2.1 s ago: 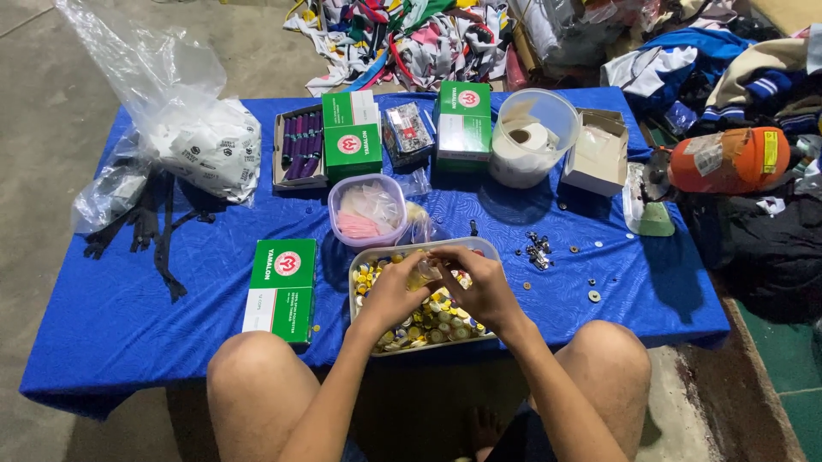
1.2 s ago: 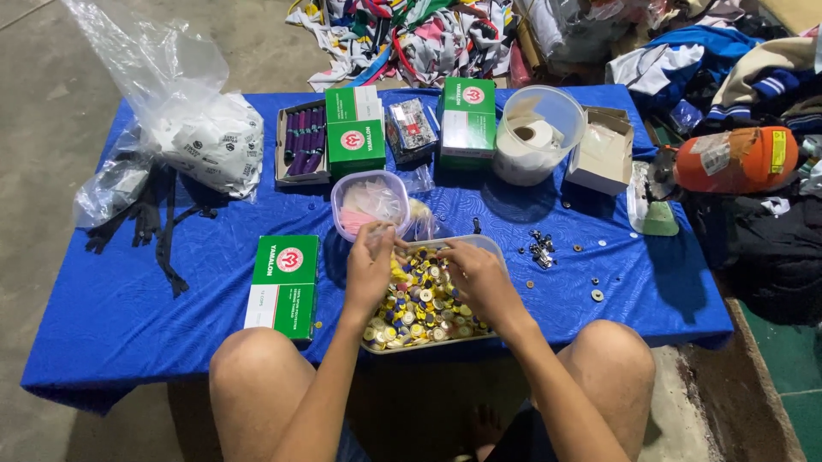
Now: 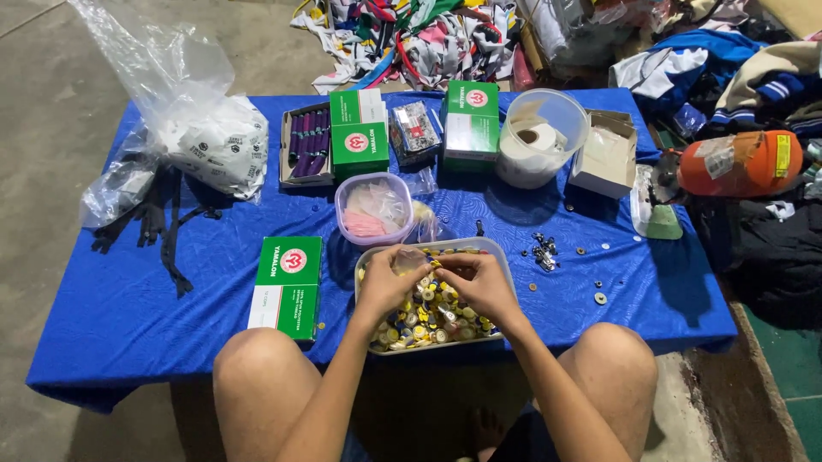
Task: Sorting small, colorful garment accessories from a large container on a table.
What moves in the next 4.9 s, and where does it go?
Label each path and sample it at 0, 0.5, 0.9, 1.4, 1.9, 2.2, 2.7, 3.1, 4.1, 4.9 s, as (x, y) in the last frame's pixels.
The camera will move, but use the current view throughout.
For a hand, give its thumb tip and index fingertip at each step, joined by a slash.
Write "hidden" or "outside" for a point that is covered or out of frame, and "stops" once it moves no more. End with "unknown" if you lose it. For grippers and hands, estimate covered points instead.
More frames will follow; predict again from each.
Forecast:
small clear plastic bag of yellow buttons: (410, 263) (411, 264) (422, 269) (424, 271) (424, 272) (423, 273) (424, 273) (424, 271) (396, 253) (381, 251)
left hand: (429, 269)/(425, 255) (431, 269)/(423, 253) (435, 282)/(436, 258) (433, 288)/(436, 258) (437, 285)/(438, 258) (436, 287)/(438, 262) (439, 288)/(438, 261) (445, 283)/(441, 257) (406, 244)/(414, 251) (378, 227)/(381, 219)
right hand: (433, 276)/(432, 257) (436, 270)/(433, 254) (445, 262)/(439, 247) (441, 272)/(432, 259) (442, 273)/(429, 263) (442, 274)/(426, 263) (444, 269)/(429, 257) (445, 267)/(429, 252) (464, 274)/(456, 265) (424, 278)/(414, 275)

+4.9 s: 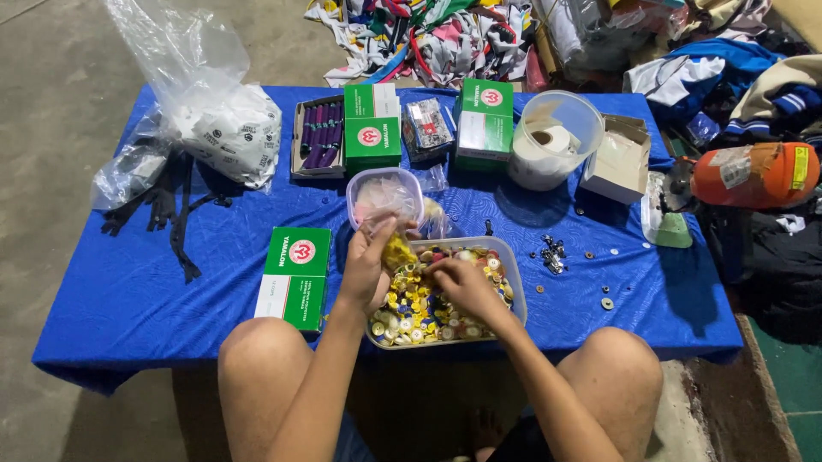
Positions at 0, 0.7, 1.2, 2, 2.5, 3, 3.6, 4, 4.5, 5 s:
small clear plastic bag of yellow buttons: (393, 245) (398, 253) (396, 252) (422, 269) stops
left hand: (391, 221)/(394, 213) (395, 222)/(397, 215) (419, 241)/(412, 240) (431, 247)/(434, 268) (432, 253)/(439, 267) (432, 245)/(441, 255) (443, 263)/(446, 261) (444, 256)/(443, 251) (437, 252)/(442, 255) (437, 254)/(441, 259)
right hand: (433, 275)/(423, 272) (415, 307)/(409, 291) (414, 295)/(409, 296) (440, 267)/(440, 257) (450, 267)/(439, 254) (456, 261)/(444, 247) (450, 272)/(444, 262) (449, 267)/(451, 261) (459, 263)/(457, 255) (449, 262)/(452, 258)

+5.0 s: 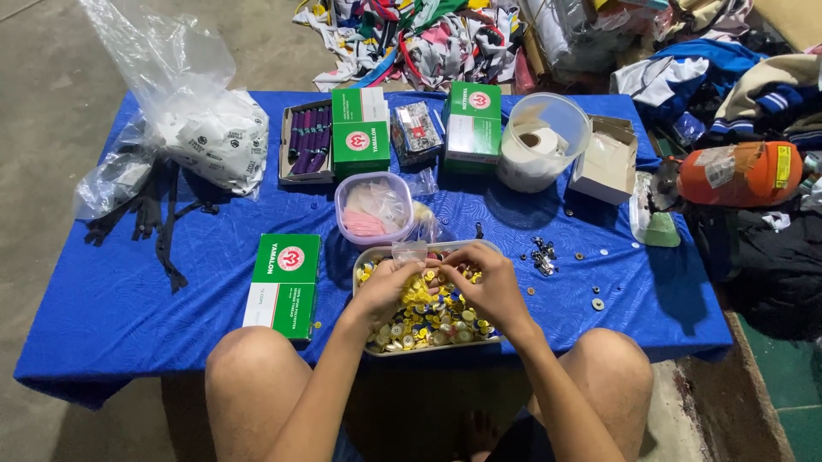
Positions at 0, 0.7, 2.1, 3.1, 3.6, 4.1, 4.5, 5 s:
small clear plastic bag of yellow buttons: (414, 276) (413, 275) (410, 274) (417, 270) (421, 273) (422, 281) (416, 282) (399, 294)
left hand: (426, 258)/(430, 263) (420, 257)/(426, 262) (420, 254)/(425, 260) (443, 273)/(428, 263) (442, 273)/(442, 265) (440, 288)/(436, 292) (428, 301)/(439, 283) (407, 289)/(403, 300)
right hand: (437, 267)/(441, 262) (428, 273)/(425, 271) (424, 275)/(421, 269) (429, 278)/(427, 277) (446, 256)/(445, 248) (429, 286)/(425, 280) (426, 279)/(417, 273) (442, 296)/(437, 289)

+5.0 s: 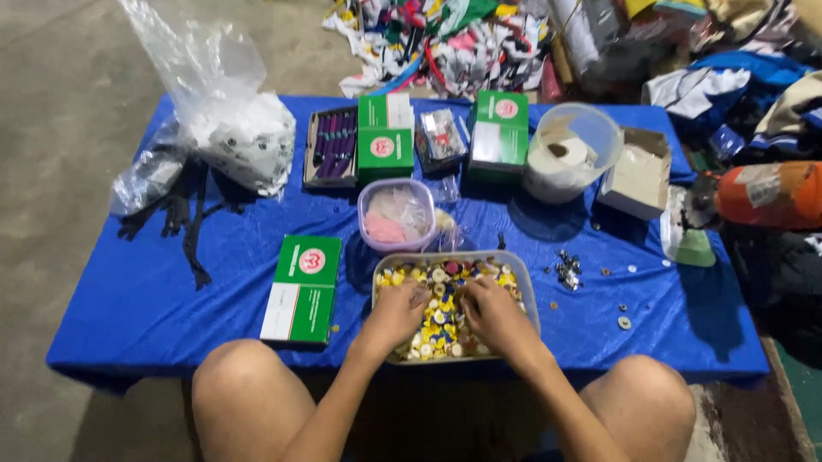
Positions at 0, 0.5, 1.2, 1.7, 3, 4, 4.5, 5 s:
left hand: (427, 295)/(422, 305) (430, 297)/(432, 295) (443, 298)/(446, 293) (450, 276)/(438, 281) (445, 274)/(441, 274) (454, 256)/(445, 271) (435, 257)/(431, 267) (447, 253)/(450, 263)
right hand: (463, 304)/(458, 296) (443, 300)/(439, 293) (448, 296)/(446, 282) (455, 286)/(448, 275) (461, 282)/(465, 272) (446, 292)/(440, 286) (466, 282)/(461, 274) (455, 285)/(449, 282)

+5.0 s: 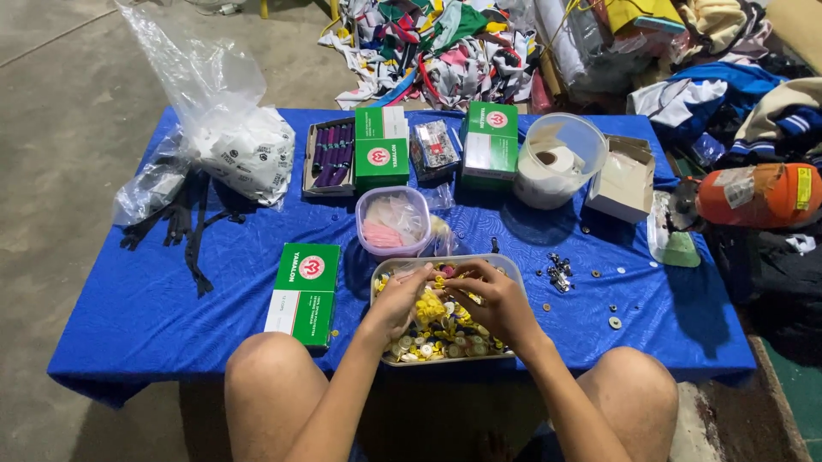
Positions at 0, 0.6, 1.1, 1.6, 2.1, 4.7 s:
small clear plastic bag of yellow buttons: (426, 298) (421, 296) (458, 293) (475, 297) (459, 306) hidden
left hand: (441, 259)/(445, 269) (450, 258)/(430, 269) (462, 280)/(472, 264) (476, 309)/(464, 294) (468, 318)/(465, 303) (407, 244)/(417, 249)
right hand: (450, 290)/(444, 287) (462, 279)/(450, 274) (471, 272)/(467, 278) (516, 250)/(519, 277) (484, 251)/(473, 289) (444, 389)/(475, 408)

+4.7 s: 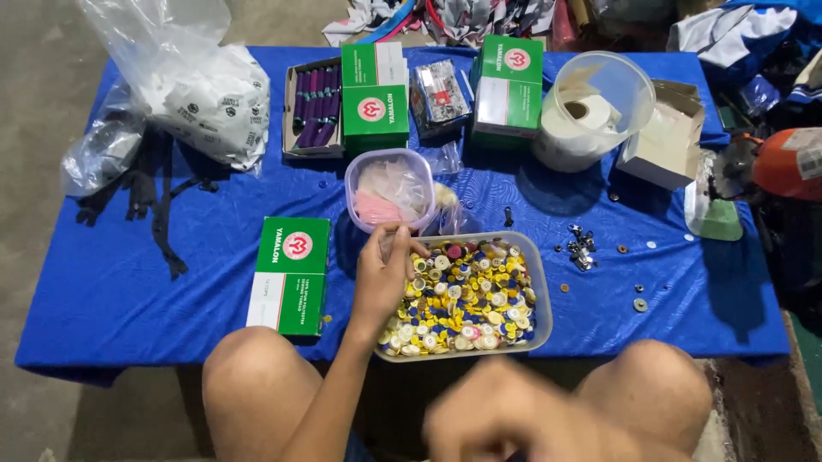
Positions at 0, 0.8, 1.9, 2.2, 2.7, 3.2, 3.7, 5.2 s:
left hand: (402, 229)/(415, 232) (444, 292)/(436, 271) (434, 269)/(422, 254) (437, 266)/(436, 260) (453, 272)/(444, 265) (450, 275)/(442, 262) (449, 265)/(446, 256) (448, 271)/(444, 269)
right hand: outside (475, 284)/(461, 274) (468, 273)/(467, 268) (466, 270)/(465, 248) (461, 280)/(461, 252) (458, 269)/(453, 265) (458, 265)/(453, 256) (454, 278)/(451, 265)

